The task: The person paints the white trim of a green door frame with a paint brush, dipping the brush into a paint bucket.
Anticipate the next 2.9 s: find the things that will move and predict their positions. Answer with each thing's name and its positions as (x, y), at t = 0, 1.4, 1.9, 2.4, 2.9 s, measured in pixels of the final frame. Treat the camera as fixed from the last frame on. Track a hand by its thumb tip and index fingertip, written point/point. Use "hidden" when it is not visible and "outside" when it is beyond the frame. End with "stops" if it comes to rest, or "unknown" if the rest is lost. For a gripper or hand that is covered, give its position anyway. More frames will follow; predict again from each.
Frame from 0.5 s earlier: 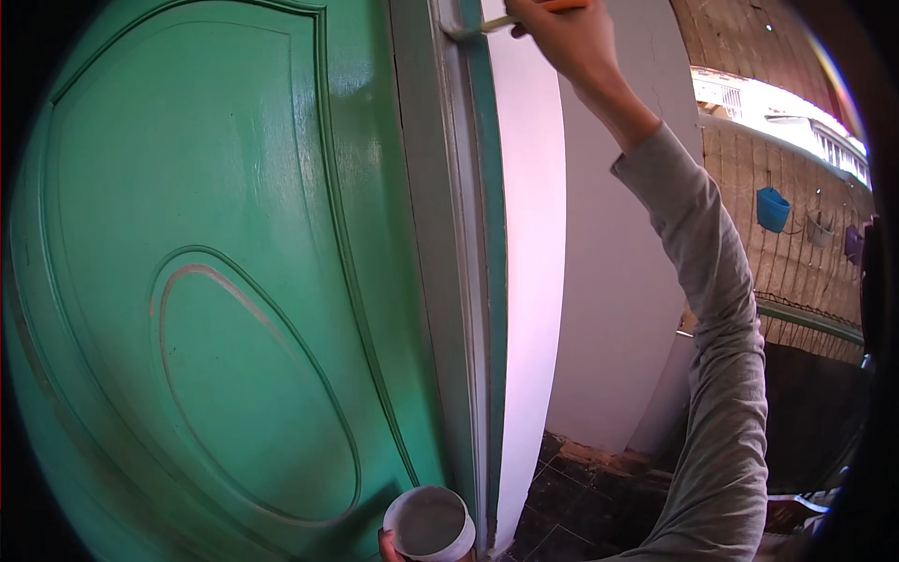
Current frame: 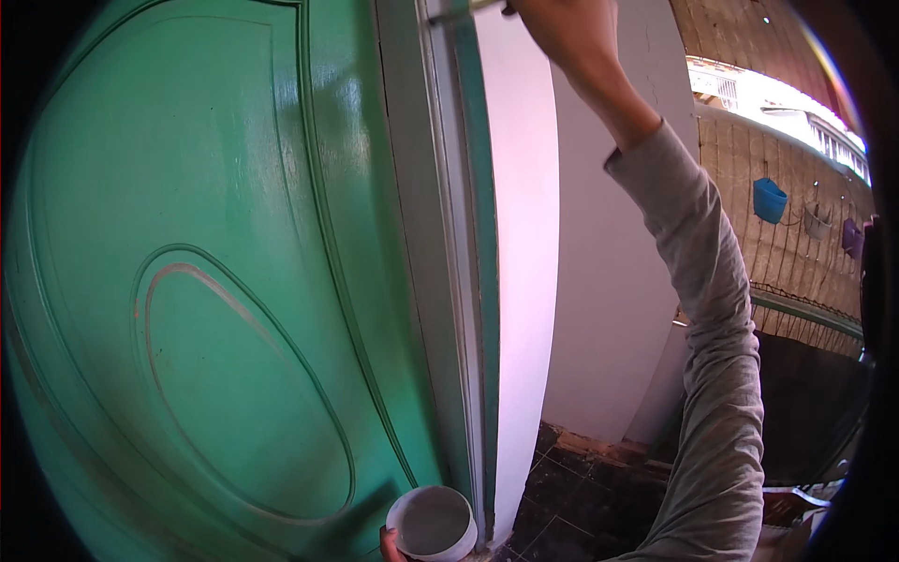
paint brush with orange handle: (485, 4) (532, 108) (484, 54) (488, 61) (491, 69)
left hand: (392, 517)/(410, 509) (387, 535)/(397, 520) (391, 536)/(403, 522) (393, 534)/(407, 520) (384, 533)/(400, 523)
right hand: outside (522, 104)/(548, 94) (480, 65)/(482, 42) outside (498, 57)/(513, 54)

